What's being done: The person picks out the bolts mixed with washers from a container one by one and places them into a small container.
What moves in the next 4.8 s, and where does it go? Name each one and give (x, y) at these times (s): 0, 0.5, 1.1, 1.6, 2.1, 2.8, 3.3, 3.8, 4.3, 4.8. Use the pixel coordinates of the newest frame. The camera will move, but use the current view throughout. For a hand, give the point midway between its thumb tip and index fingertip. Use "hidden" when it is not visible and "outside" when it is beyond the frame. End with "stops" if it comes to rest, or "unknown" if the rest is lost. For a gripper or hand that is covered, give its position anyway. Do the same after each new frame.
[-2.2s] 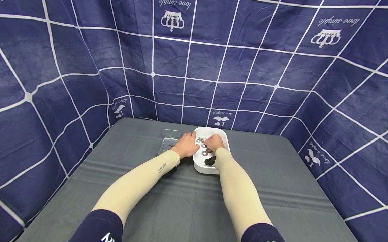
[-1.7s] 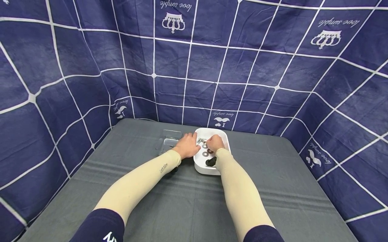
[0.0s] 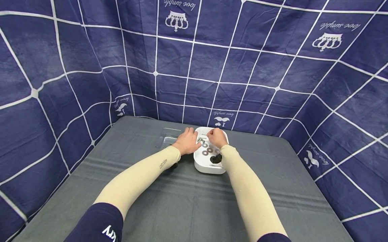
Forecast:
small silver bolt: (204, 136) (202, 132) (198, 129) (193, 129) (186, 129) (178, 129) (174, 130) (172, 132) (170, 134) (171, 142)
left hand: (195, 139) (191, 135) (183, 132) (175, 132) (168, 132) (160, 134) stops
right hand: (206, 136) (204, 133) (199, 131) (194, 130) (187, 129) (179, 129) (175, 130) (172, 132) stops

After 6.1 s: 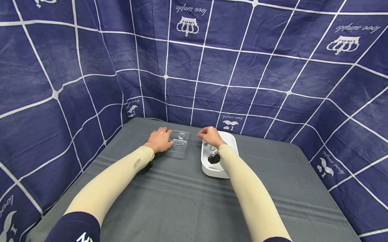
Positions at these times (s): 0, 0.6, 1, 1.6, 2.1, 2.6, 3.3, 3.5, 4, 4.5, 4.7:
left hand: (169, 137) (175, 135) (181, 136) (189, 135) (198, 137) (204, 139) stops
right hand: (196, 136) (204, 136) (209, 138) (213, 139) (215, 141) (215, 142) (212, 144) (212, 145) stops

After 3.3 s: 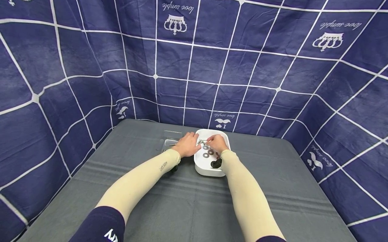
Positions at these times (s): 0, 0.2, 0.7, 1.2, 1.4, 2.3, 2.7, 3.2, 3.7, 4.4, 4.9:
small silver bolt: hidden hidden hidden hidden hidden (203, 141) (203, 141) (204, 141) (205, 138) (204, 135) (199, 133)
left hand: (197, 141) (196, 141) (195, 140) (195, 140) (195, 140) (195, 140) (196, 140) (195, 141) (194, 140) (190, 136) (183, 135)
right hand: (205, 144) (204, 144) (202, 145) (202, 145) (202, 145) (203, 145) (205, 144) (205, 144) (206, 140) (204, 137) (199, 134)

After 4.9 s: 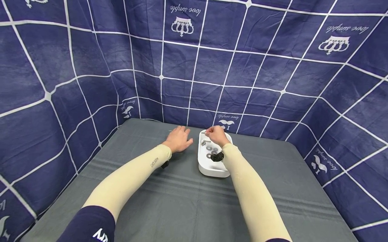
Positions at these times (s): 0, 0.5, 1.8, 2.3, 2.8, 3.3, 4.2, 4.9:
small silver bolt: (204, 133) (195, 131) (179, 135) (177, 136) (177, 140) (178, 144) stops
left hand: (188, 135) (179, 135) (165, 137) (165, 138) (165, 138) (165, 137) (165, 136) (170, 136)
right hand: (204, 135) (195, 133) (179, 136) (177, 137) (176, 138) (181, 138) (191, 137) (198, 138)

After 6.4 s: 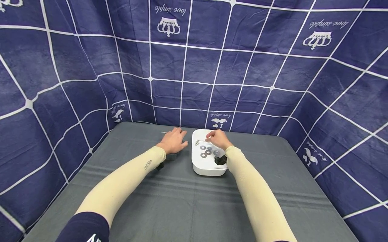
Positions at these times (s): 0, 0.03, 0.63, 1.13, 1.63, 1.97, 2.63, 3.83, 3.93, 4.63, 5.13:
left hand: (184, 138) (184, 138) (190, 139) (193, 141) stops

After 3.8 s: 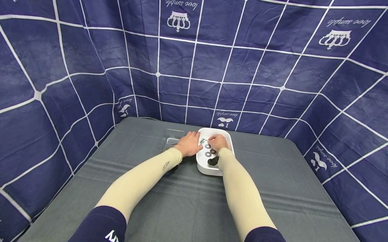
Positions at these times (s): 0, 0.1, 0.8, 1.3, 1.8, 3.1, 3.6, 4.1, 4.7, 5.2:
small silver bolt: (207, 140) (206, 140) (207, 140) (207, 138) (208, 135) (191, 129) (180, 132) (174, 135) (172, 139) (173, 142)
left hand: (198, 139) (198, 139) (198, 140) (198, 140) (198, 140) (175, 132) (165, 134) (161, 136) stops
right hand: (207, 143) (207, 143) (209, 143) (210, 142) (209, 137) (192, 130) (181, 133) (175, 137) (174, 140) (173, 141)

